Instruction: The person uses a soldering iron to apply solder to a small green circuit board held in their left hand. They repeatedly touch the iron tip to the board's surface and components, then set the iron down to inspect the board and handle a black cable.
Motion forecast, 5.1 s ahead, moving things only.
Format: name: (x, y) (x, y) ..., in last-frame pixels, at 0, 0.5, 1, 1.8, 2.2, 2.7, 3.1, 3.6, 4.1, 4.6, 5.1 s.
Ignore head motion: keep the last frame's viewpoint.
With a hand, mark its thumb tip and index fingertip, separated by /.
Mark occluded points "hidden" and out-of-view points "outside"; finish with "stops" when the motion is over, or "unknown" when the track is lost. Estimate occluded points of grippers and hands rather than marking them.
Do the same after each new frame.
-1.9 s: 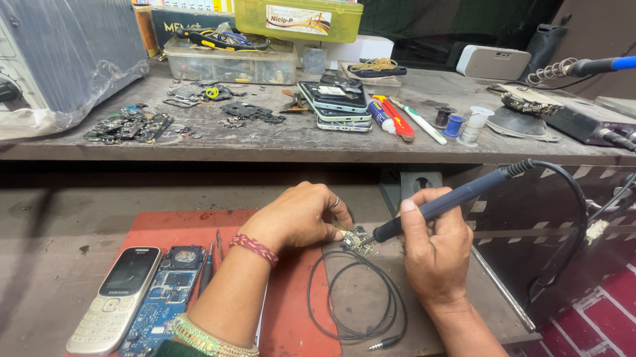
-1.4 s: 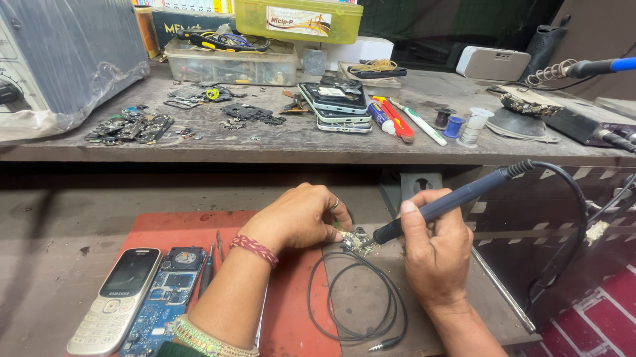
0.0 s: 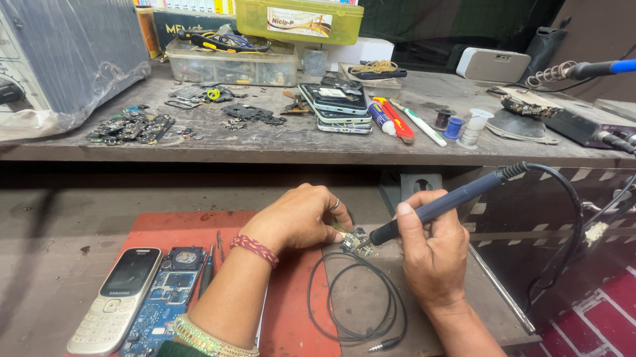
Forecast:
left hand: (339, 243)/(348, 226) (338, 242)/(348, 226) (340, 242)/(348, 227) (336, 238)/(346, 227) (337, 236)/(350, 221) (339, 235)/(350, 223) (336, 235)/(350, 223) (321, 220)/(350, 221) (325, 219)/(349, 219) (324, 220)/(350, 221) (336, 233)/(349, 224)

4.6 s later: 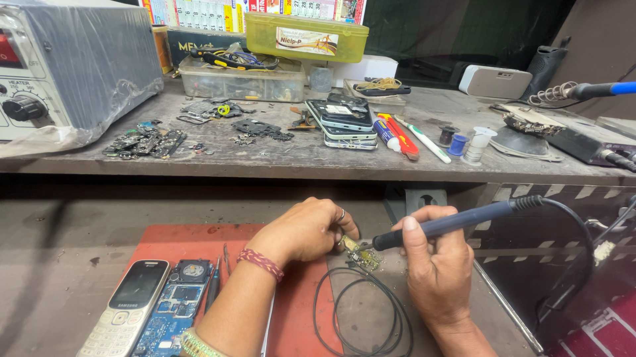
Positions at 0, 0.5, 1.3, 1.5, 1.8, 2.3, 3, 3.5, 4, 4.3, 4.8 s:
dark blue-grey soldering iron: (451, 222) (452, 222) (493, 220) (541, 211) (604, 183) (522, 183) (507, 188) (507, 206) (500, 215) stops
left hand: (330, 234)/(354, 236) (341, 248)/(354, 238) (345, 236)/(353, 233) (358, 224)/(365, 219) (386, 205)/(388, 199) (389, 217)/(387, 208) (379, 225)/(375, 218) (385, 230)/(377, 224) (369, 232)/(363, 225) (355, 248)/(358, 241) (346, 263)/(351, 249)
right hand: (408, 220)/(410, 223) (409, 219)/(410, 222) (422, 217)/(424, 218) (449, 205)/(449, 207) (500, 177)/(508, 179) (449, 185)/(460, 189) (437, 189)/(451, 191) (436, 200)/(442, 194) (429, 237)/(449, 207) (413, 257)/(416, 252) (392, 282)/(394, 261)

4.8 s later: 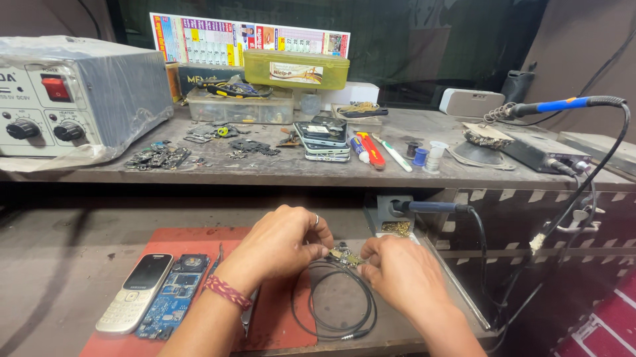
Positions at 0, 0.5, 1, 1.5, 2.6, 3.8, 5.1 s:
small green circuit board: (345, 258) (345, 259) (341, 245) (327, 211) (275, 221) (299, 228) (294, 315)
black cable with audio plug: (334, 299) (334, 299) (334, 299) (335, 290) (333, 270) (340, 284) (330, 257)
left hand: (321, 253)/(326, 243) (324, 254)/(327, 244) (332, 238)/(328, 220) (315, 211)/(318, 200) (296, 204)/(303, 203) (284, 183)/(282, 185) (322, 183)/(323, 190)
right hand: (362, 272)/(366, 254) (359, 276)/(359, 258) (355, 256)/(352, 233) (340, 244)/(342, 219) (327, 206)/(322, 199) (328, 165)/(321, 157) (340, 162)/(337, 182)

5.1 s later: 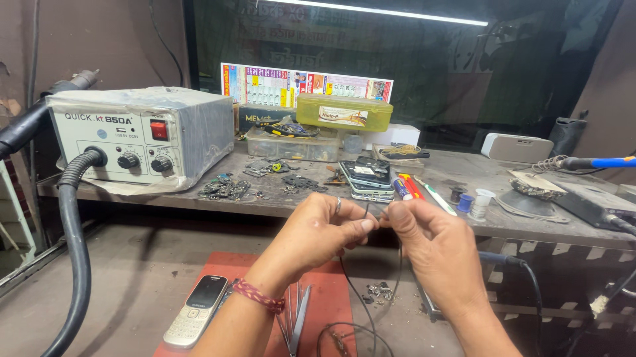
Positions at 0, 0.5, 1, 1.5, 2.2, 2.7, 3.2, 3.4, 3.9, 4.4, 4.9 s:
small green circuit board: (340, 343) (340, 343) (347, 333) (351, 331) (351, 330) (338, 318) stops
black cable with audio plug: (376, 293) (374, 288) (364, 289) (357, 280) (368, 213) (367, 213) (352, 218) (343, 220) (343, 220) (321, 234) (348, 227)
left hand: (373, 224)/(372, 229) (358, 229)/(362, 227) (374, 224)/(365, 241) (371, 221)/(367, 234) (360, 226)/(356, 234) (350, 221)/(353, 233) (335, 233)/(336, 243) (335, 221)/(336, 233) (321, 191)/(331, 200) (325, 199)/(319, 196) (343, 231)/(350, 239)
right hand: (391, 207)/(385, 223) (419, 188)/(415, 198) (378, 217)/(377, 220) (384, 205)/(386, 189) (402, 203)/(402, 210) (398, 203)/(398, 203) (411, 191)/(411, 177) (356, 226)/(349, 219) (357, 217)/(360, 213) (321, 253)/(330, 250) (356, 209)/(355, 214)

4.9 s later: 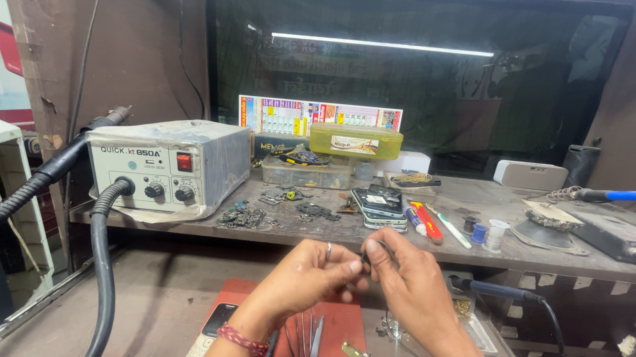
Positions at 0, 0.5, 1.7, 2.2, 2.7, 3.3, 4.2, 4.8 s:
small green circuit board: (353, 350) (353, 350) outside (356, 341) (358, 336) (355, 330) (367, 347) (386, 340)
black cable with audio plug: (364, 262) (350, 238) (361, 272) (366, 282) (409, 294) (400, 282) (403, 295) (417, 301)
left hand: (359, 266)/(366, 274) (327, 225)/(341, 228) (348, 256)/(358, 265) (367, 258)/(369, 263) (398, 295)/(409, 311) (384, 264)/(400, 276) (397, 293)/(400, 290) (403, 294)/(416, 312)
right hand: (371, 245)/(370, 249) (361, 264)/(362, 246) (372, 266)/(372, 273) (371, 297)/(374, 292) (421, 283)/(415, 276) (416, 285)/(413, 277) (407, 309)/(403, 298) (418, 288)/(416, 280)

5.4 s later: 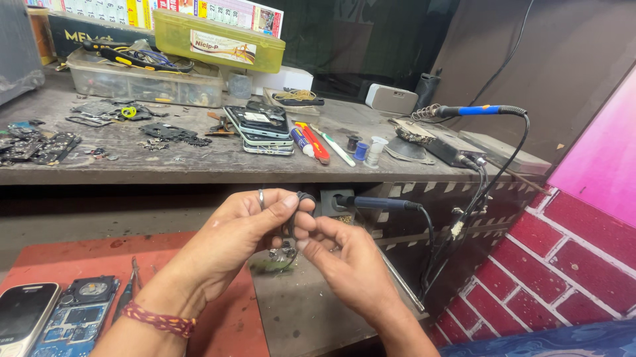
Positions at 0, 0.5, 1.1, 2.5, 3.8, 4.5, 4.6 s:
small green circuit board: (272, 264) hidden hidden (338, 242) (321, 238) (316, 231) (316, 230)
black cable with audio plug: (297, 216) (295, 221) hidden (317, 246) (308, 241) stops
left hand: (292, 198)/(308, 209) (301, 202)/(310, 204) (293, 229)/(293, 228) (310, 246)/(313, 262) (300, 214)/(308, 234) (303, 224)/(310, 227) (302, 227)/(304, 218)
right hand: (297, 242)/(293, 231) (291, 266)/(296, 264) (309, 254)/(303, 240) (342, 237)/(336, 225) (331, 239)/(339, 230) (324, 235)/(332, 233) (324, 232)/(333, 230)

